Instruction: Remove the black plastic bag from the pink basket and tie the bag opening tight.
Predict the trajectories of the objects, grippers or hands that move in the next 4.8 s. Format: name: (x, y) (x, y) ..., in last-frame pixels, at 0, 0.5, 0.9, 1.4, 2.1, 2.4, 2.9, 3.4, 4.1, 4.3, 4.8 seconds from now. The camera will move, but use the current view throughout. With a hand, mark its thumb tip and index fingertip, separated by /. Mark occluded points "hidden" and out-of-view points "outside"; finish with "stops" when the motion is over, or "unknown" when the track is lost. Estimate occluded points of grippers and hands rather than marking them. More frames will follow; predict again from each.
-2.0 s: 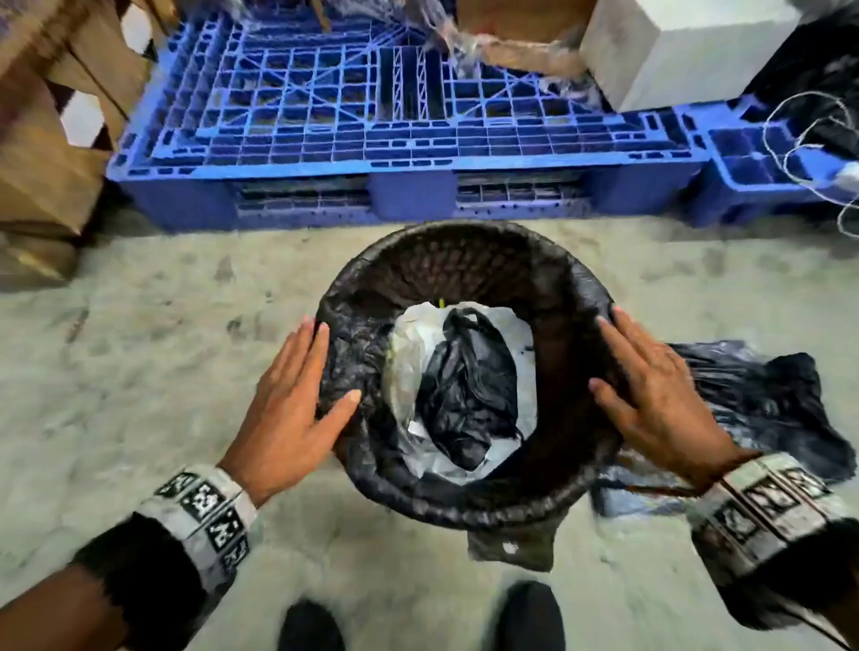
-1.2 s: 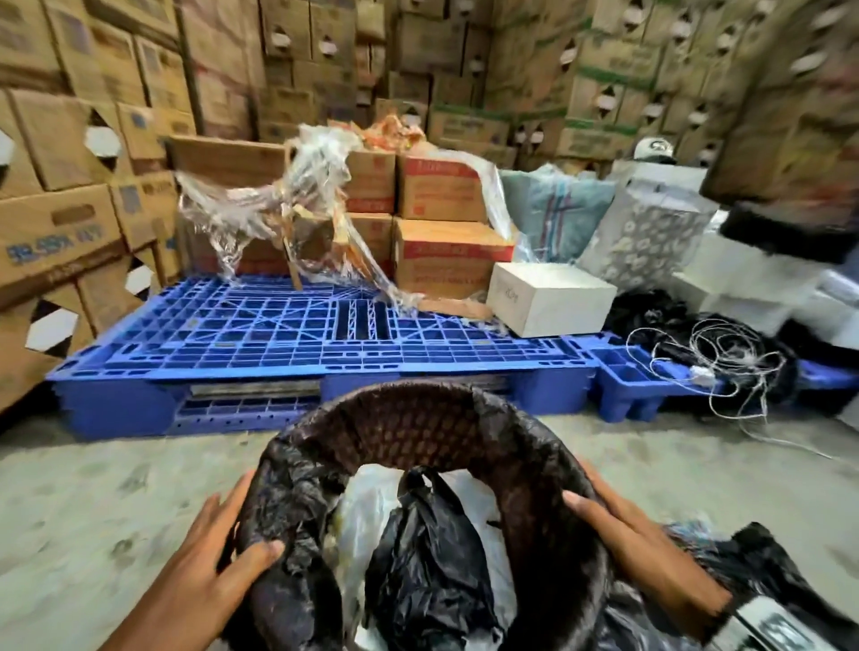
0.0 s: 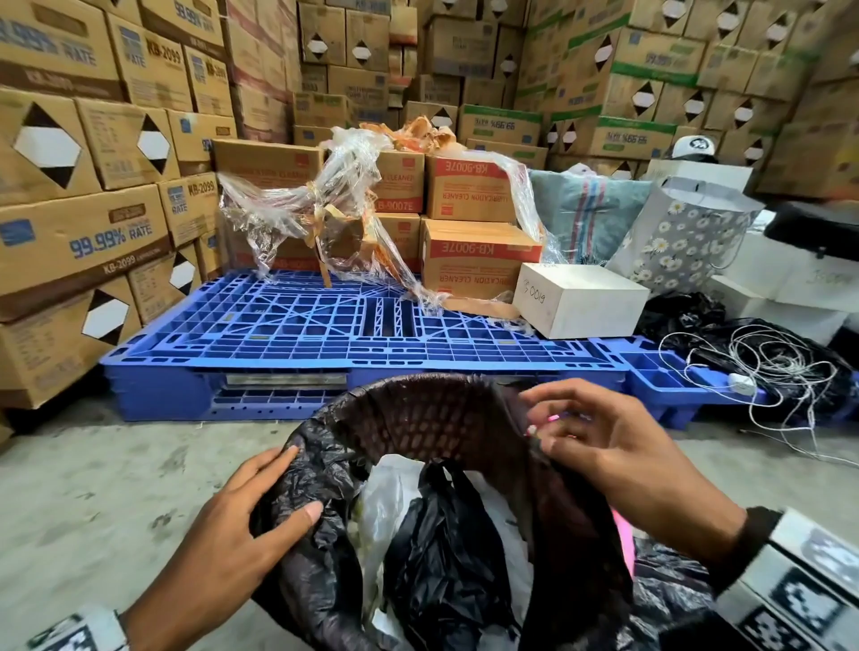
filled black plastic bag: (443, 523) (432, 523) (430, 522) (428, 491) (405, 481) (421, 491) (426, 511) (416, 519) (413, 521) (414, 523) (430, 485)
left hand: (322, 509)/(313, 439) (270, 430)/(285, 400) (364, 371)/(386, 336) (433, 318)/(451, 276) (429, 346)/(428, 293) (428, 330)/(453, 301) (456, 408)/(452, 394) (422, 396)/(434, 391) (353, 411)/(345, 396) (350, 402)/(295, 419) (454, 360)/(460, 398)
right hand: (543, 451)/(520, 413) (553, 459)/(547, 395) (542, 476)/(545, 476) (509, 485)/(487, 412) (434, 374)/(411, 312) (461, 363)/(455, 354) (496, 428)/(470, 428) (490, 453)/(477, 466) (484, 427)/(485, 411) (498, 421)/(493, 422) (451, 359)/(450, 355)

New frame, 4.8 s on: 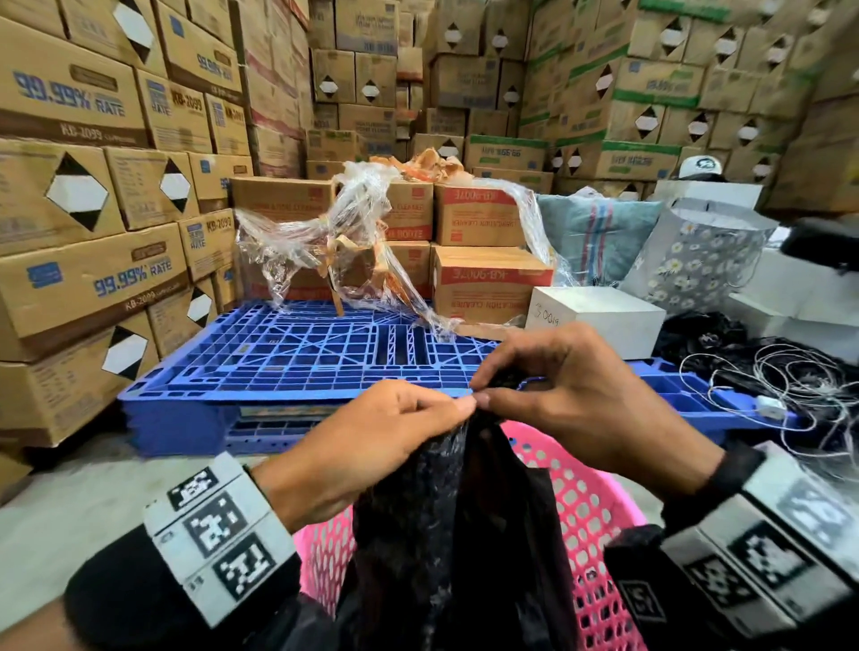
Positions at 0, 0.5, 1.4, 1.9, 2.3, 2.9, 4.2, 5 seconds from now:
filled black plastic bag: (456, 537) (449, 545) (441, 558) (446, 586) (451, 603) (453, 617) stops
left hand: (477, 402)/(483, 440) (454, 426)/(439, 460) (440, 434)/(438, 461) (377, 438)/(383, 439) (366, 469)/(360, 469) (368, 431)/(344, 443) (460, 506)/(433, 527) (453, 483)/(460, 506)
right hand: (473, 400)/(472, 397) (460, 459)/(461, 455) (473, 487)/(465, 442) (545, 501)/(541, 497) (641, 550)/(619, 552) (628, 522)/(624, 541) (460, 495)/(422, 476) (461, 505)/(460, 464)

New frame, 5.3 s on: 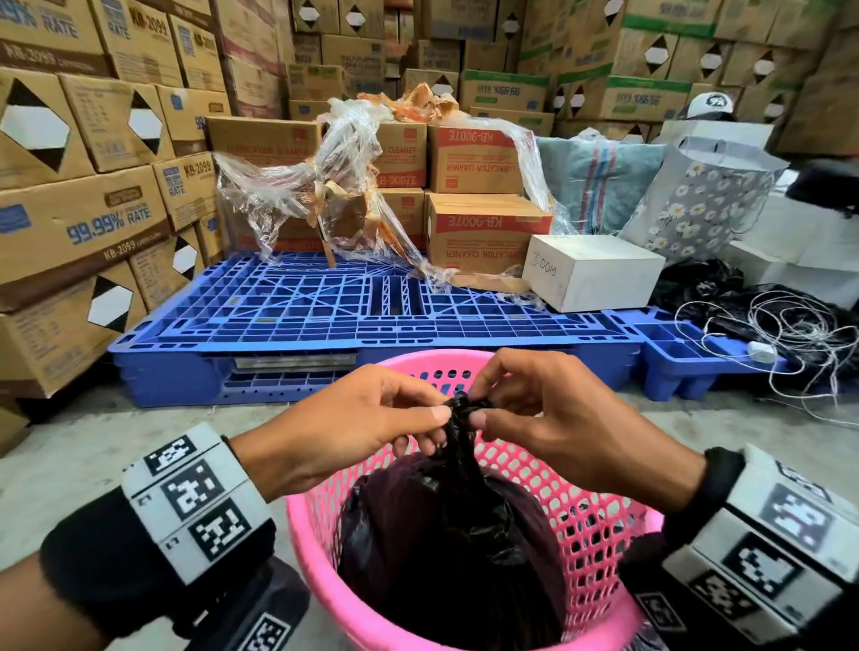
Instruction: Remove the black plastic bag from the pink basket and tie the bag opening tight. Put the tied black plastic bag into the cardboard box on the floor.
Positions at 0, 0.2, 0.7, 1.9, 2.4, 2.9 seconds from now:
filled black plastic bag: (454, 550) (452, 546) (454, 542) (482, 453) (512, 311) hidden
left hand: (449, 415)/(455, 434) (436, 422)/(442, 430) (379, 407)/(377, 416) (469, 413)/(454, 404) (478, 296)/(481, 250) unknown
right hand: (469, 416)/(471, 403) (490, 429)/(497, 434) (575, 448)/(576, 451) (583, 455)/(576, 457) (619, 375)/(604, 391) unknown

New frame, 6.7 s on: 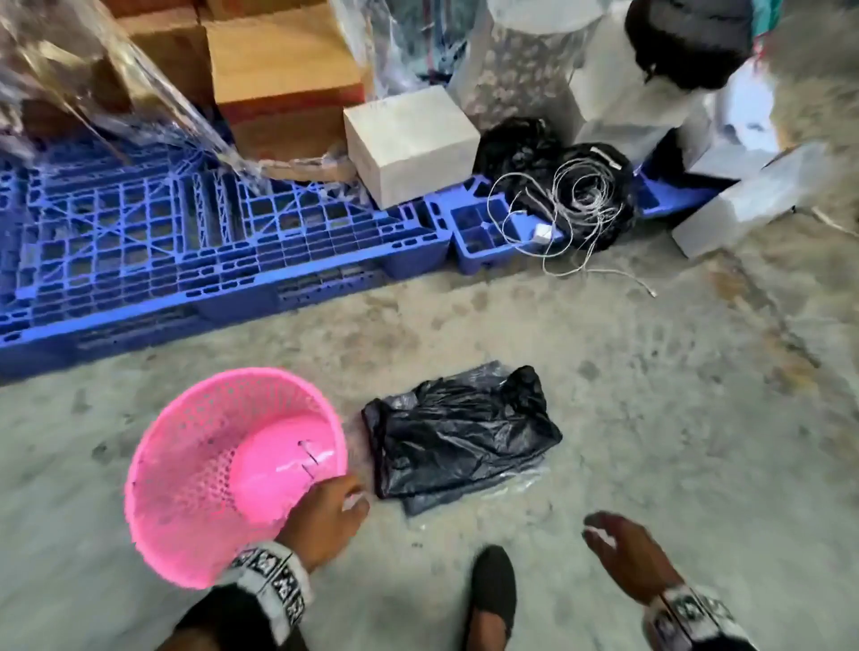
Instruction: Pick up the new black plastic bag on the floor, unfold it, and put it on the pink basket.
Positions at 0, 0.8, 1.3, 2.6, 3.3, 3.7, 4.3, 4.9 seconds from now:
new black plastic bag: (460, 432) (450, 442) (427, 451) (139, 482) (218, 500) (223, 489) (231, 530) (248, 540)

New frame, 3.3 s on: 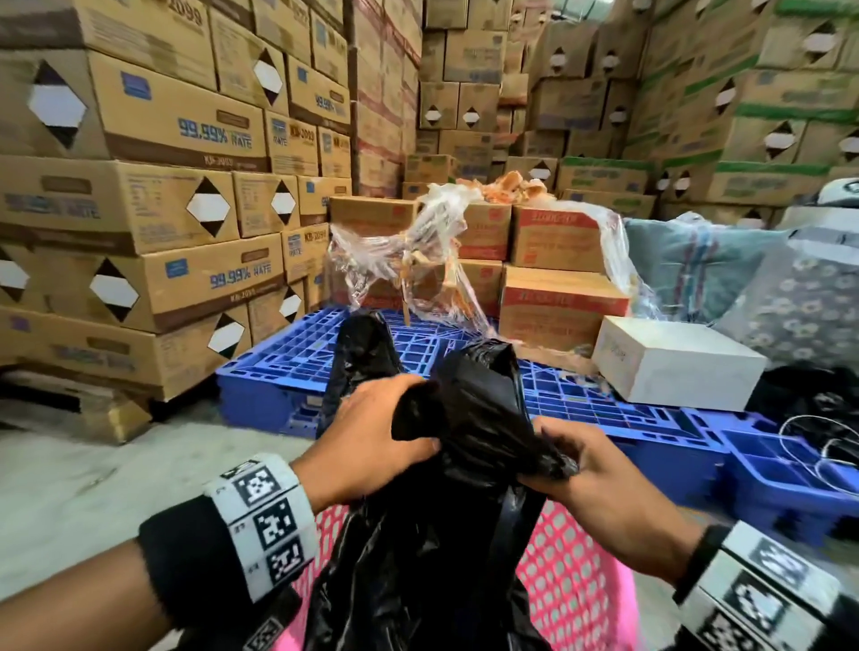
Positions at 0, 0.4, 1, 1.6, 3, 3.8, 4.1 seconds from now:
new black plastic bag: (429, 510) (444, 499) (439, 570) (448, 629) outside (458, 598) (458, 582)
left hand: (445, 442)/(438, 379) (417, 404)/(423, 406) (402, 509)/(395, 502) (268, 587)/(279, 604) outside/(262, 644) (276, 494)/(285, 505) (310, 493)/(303, 488)
right hand: (504, 477)/(511, 470) (548, 509)/(526, 447) (504, 529)/(528, 540) (521, 562)/(584, 590) outside/(626, 592) (599, 519)/(610, 503) (602, 506)/(610, 511)

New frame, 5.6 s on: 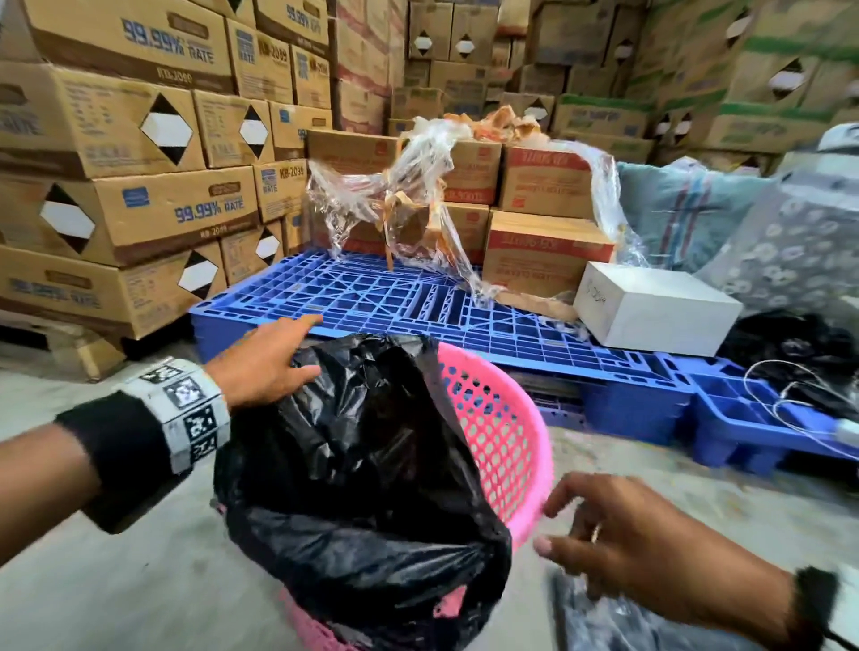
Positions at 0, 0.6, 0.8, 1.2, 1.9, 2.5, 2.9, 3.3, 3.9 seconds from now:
new black plastic bag: (362, 477) (370, 452) (415, 427) (418, 449) (424, 466) (416, 471) (406, 477) (409, 477) (417, 547)
pink plastic basket: (416, 490) (418, 529) (418, 536) (394, 630) stops
left hand: (321, 372)/(322, 320) (342, 574)/(336, 543) (263, 466)/(306, 451) (352, 554)/(390, 474) (343, 607)/(320, 567) (284, 628)/(283, 614) outside/(290, 622) (300, 623)/(325, 558) (324, 610)/(362, 532)
right hand: (533, 541)/(547, 518) (513, 534)/(495, 521) (488, 585)/(469, 550) (482, 561)/(471, 509) (539, 592)/(550, 542) (515, 585)/(537, 580) (537, 577)/(554, 597) (515, 590)/(538, 557) outside/(502, 610)

